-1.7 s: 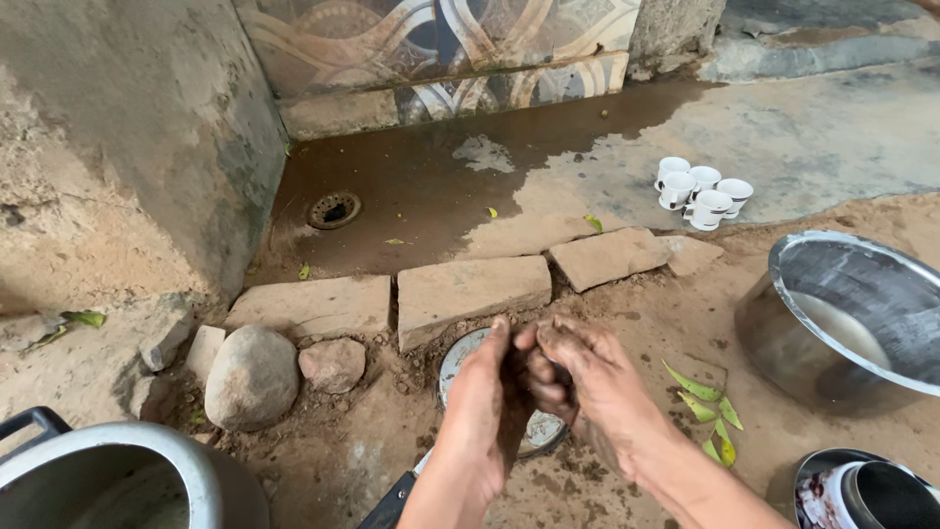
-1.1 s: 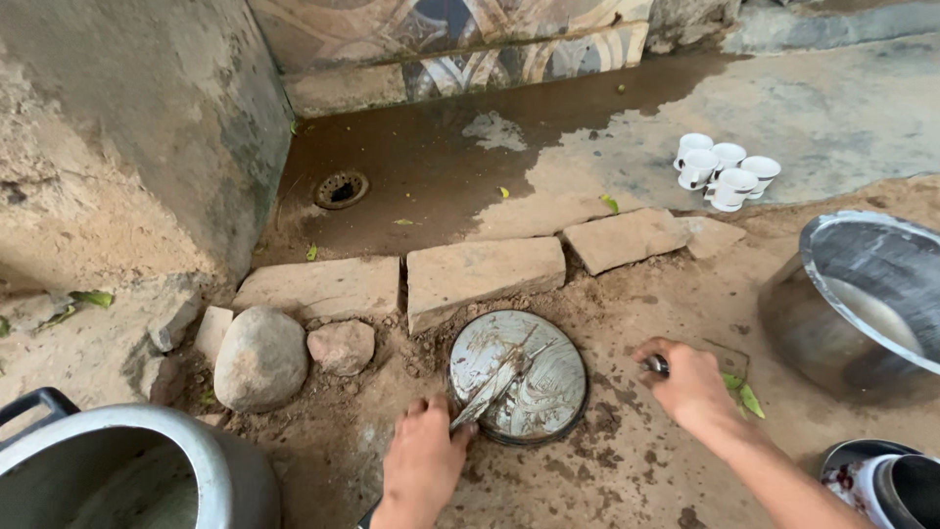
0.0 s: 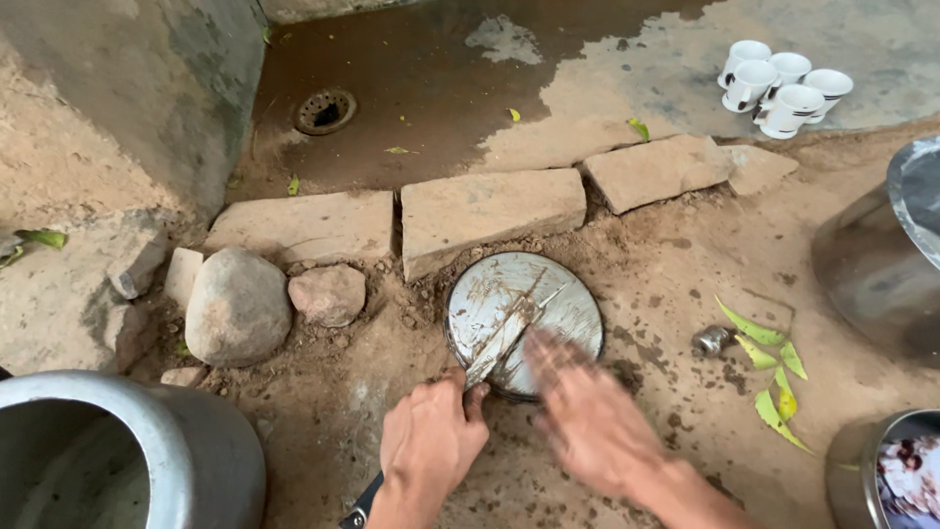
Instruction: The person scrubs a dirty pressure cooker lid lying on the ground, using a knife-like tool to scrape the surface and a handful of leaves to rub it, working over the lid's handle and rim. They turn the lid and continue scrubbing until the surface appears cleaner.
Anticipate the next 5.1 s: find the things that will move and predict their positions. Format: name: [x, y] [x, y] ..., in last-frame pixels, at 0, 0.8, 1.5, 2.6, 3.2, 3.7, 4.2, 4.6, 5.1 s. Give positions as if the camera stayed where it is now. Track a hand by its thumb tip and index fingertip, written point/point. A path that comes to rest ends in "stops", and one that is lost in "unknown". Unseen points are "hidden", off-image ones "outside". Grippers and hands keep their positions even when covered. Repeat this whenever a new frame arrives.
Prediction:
pressure cooker lid with black handle: [524, 323] [529, 320] [573, 390] [578, 388] [578, 384] [574, 385] [577, 386] [576, 389] [588, 401]
twig with green leaves: [773, 359] [773, 359] [773, 359] [773, 359] [773, 359] [773, 359] [773, 359] [764, 366] [747, 310]
left hand: [477, 390]/[457, 395] [472, 396]/[460, 389] [494, 426]/[485, 424] [486, 430]/[480, 420] [494, 427]/[485, 414] [490, 429]/[484, 409] [494, 428]/[482, 404] [500, 434]/[474, 418] [515, 381]/[517, 357]
right hand: [543, 415]/[531, 341] [531, 463]/[516, 394] [605, 366]/[593, 306] [588, 383]/[574, 363] [581, 368]/[575, 349] [587, 361]/[579, 343] [587, 355]/[582, 356] [767, 313]/[768, 284] [744, 315]/[723, 288]

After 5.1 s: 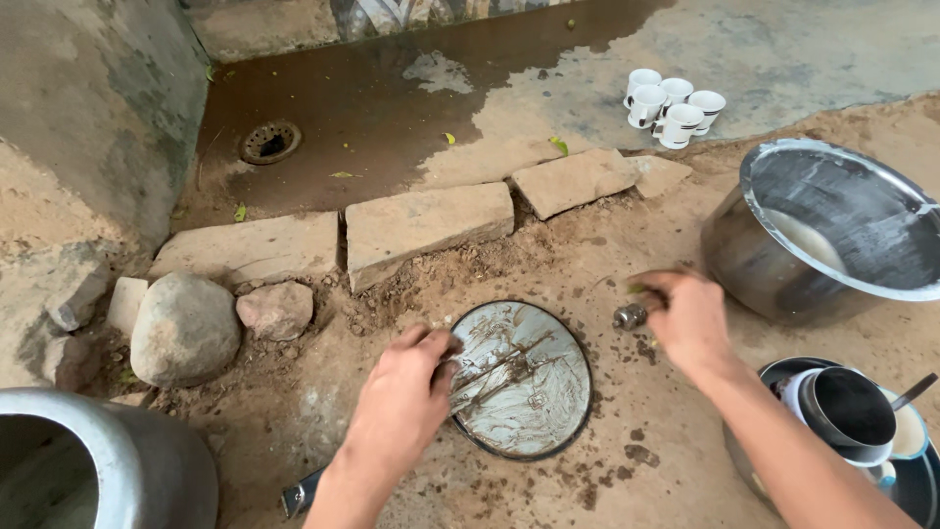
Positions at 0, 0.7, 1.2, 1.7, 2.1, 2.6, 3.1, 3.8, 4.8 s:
twig with green leaves: [643, 291] [555, 357] [561, 348] [613, 322] [616, 328] [610, 322] [563, 386] [620, 347] [633, 357]
left hand: [448, 364]/[451, 344] [485, 334]/[487, 316] [472, 376]/[480, 353] [466, 392]/[478, 366] stops
right hand: [647, 298]/[629, 276] [535, 370]/[516, 333] [551, 350]/[534, 339] [537, 353]/[528, 335] [546, 348]/[523, 333] [542, 354]/[527, 341] [548, 353]/[525, 340] [537, 362]/[527, 342] [543, 347]/[543, 338]

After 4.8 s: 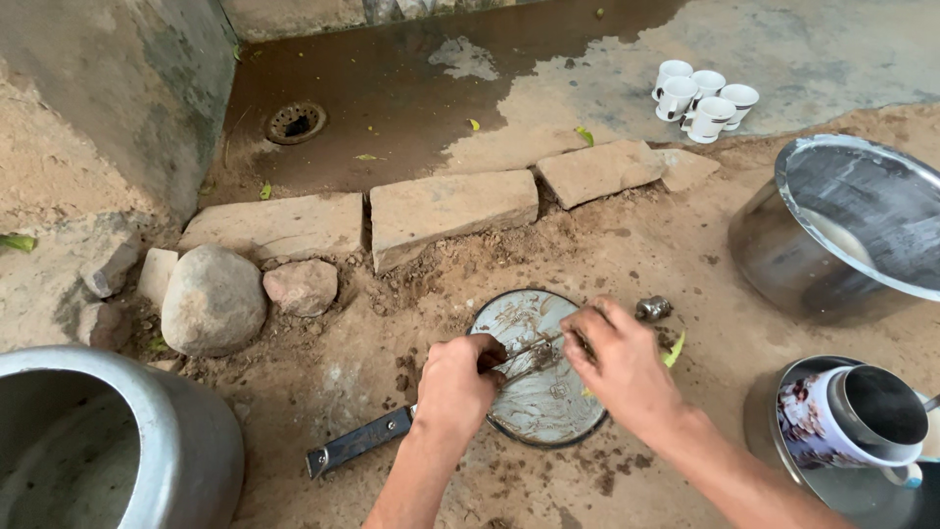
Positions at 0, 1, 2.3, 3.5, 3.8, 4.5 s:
twig with green leaves: [658, 353] [675, 373] stops
left hand: [492, 378]/[500, 355] [496, 377]/[501, 352] [536, 387]/[505, 316] [494, 412]/[500, 335] [481, 410]/[493, 343] [455, 412]/[480, 353]
right hand: [566, 340]/[566, 331] [552, 366]/[554, 368] [540, 406]/[567, 341] [556, 414]/[573, 352] [544, 440]/[552, 375] [525, 453]/[528, 380]

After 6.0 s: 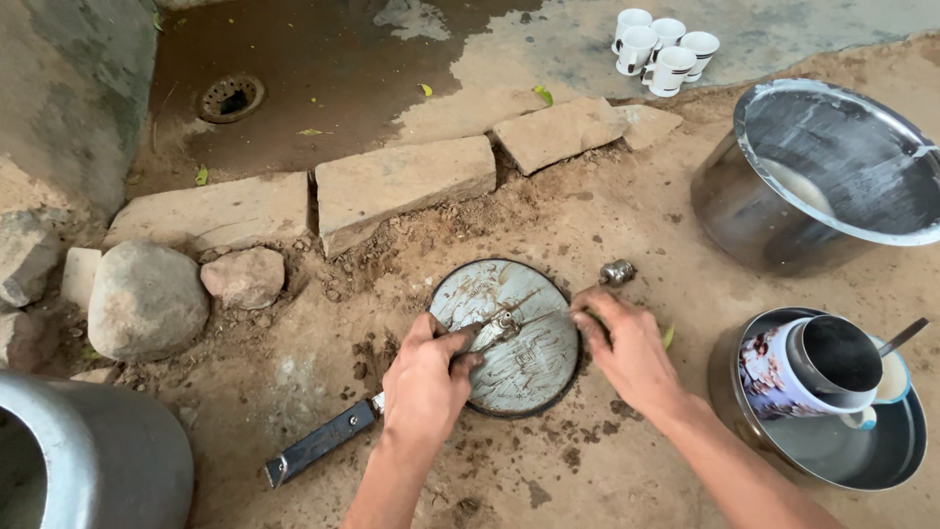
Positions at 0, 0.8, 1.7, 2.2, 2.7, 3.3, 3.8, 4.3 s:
twig with green leaves: [654, 335] [583, 360] [615, 349] [567, 338] [554, 354] [552, 387] [544, 392] [587, 391]
left hand: [466, 362]/[471, 340] [459, 366]/[472, 340] [462, 363]/[468, 337] [459, 363]/[470, 339] [465, 363]/[467, 337] [448, 376]/[448, 347] [446, 375]/[448, 352] [446, 375]/[449, 357]
right hand: [580, 322]/[575, 311] [561, 319]/[554, 306] [549, 327]/[541, 314] [556, 319]/[551, 305] [538, 332]/[532, 321] [518, 356]/[512, 342] [507, 364]/[499, 349] [519, 366]/[500, 351]

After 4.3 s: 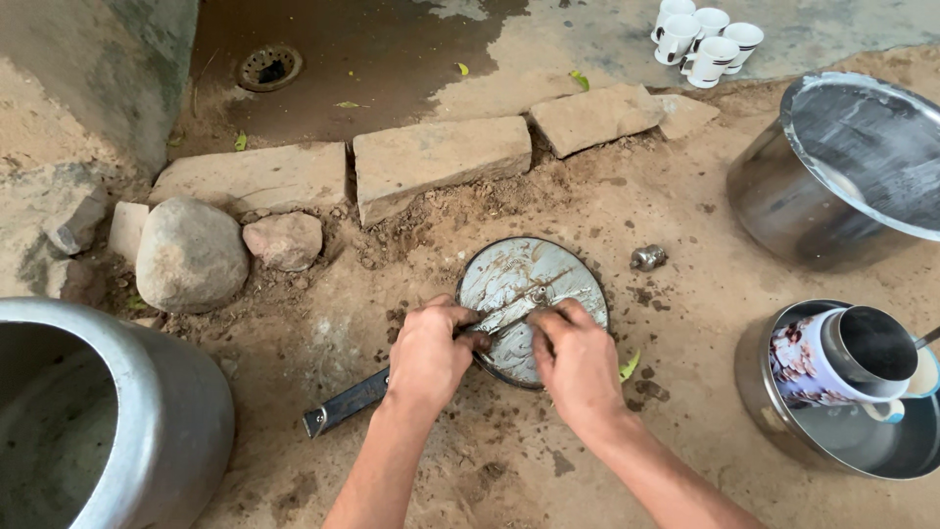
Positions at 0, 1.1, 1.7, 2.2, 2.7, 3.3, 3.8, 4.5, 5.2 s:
pressure cooker lid with black handle: [532, 310] [531, 310] [532, 311] [519, 273] [504, 266] stops
twig with green leaves: [620, 364] [659, 350] [661, 368] [643, 360] [594, 343] [581, 340] [558, 347] [575, 347] [567, 373]
left hand: [478, 344]/[480, 326] [484, 342]/[478, 322] [483, 342]/[476, 321] [466, 327]/[468, 292] [464, 321]/[461, 297] [465, 319]/[461, 298] [465, 322]/[460, 299] [464, 321]/[457, 293] [520, 323]/[521, 313]
right hand: [548, 340]/[529, 325] [577, 357]/[543, 332] [593, 391]/[552, 356] [618, 350]/[613, 335] [574, 329]/[570, 312] [570, 331]/[565, 315] [553, 334]/[548, 320] [543, 325]/[534, 312] [538, 324]/[533, 323]

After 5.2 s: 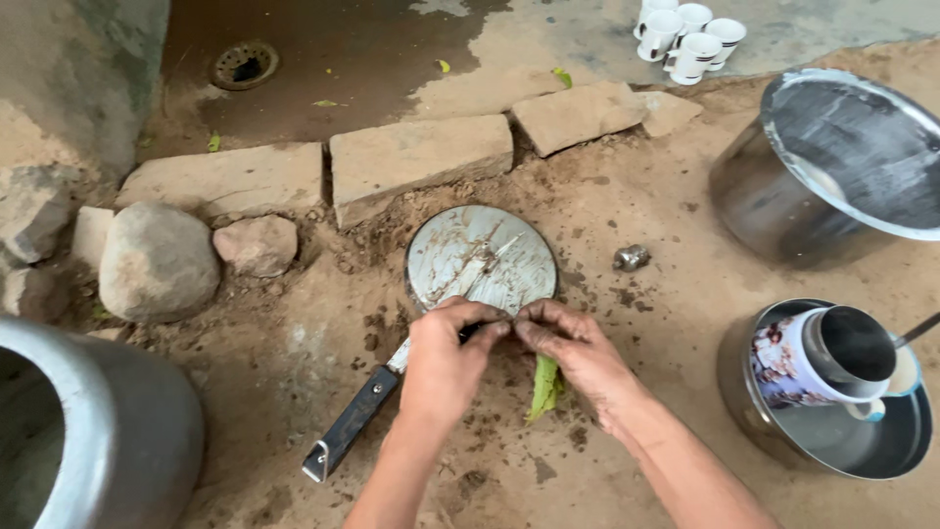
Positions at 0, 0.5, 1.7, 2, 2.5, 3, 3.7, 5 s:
pressure cooker lid with black handle: [482, 270] [482, 270] [477, 268] [475, 271] [472, 270] [479, 266] [474, 274] [454, 296]
twig with green leaves: [545, 379] [553, 388] [550, 350] [564, 335] [523, 356] [494, 360] [576, 326] [615, 387]
left hand: [497, 330]/[498, 319] [504, 332]/[509, 320] [440, 319]/[459, 277] [436, 325]/[458, 280] [430, 324]/[456, 281] [439, 316]/[455, 286] [431, 326]/[456, 275] [442, 333]/[431, 268]
right hand: [515, 330]/[511, 328] [527, 337]/[521, 328] [537, 332]/[530, 318] [554, 318]/[548, 303] [515, 344]/[507, 333] [491, 350]/[480, 336] [553, 320]/[552, 308] [529, 344]/[526, 331]

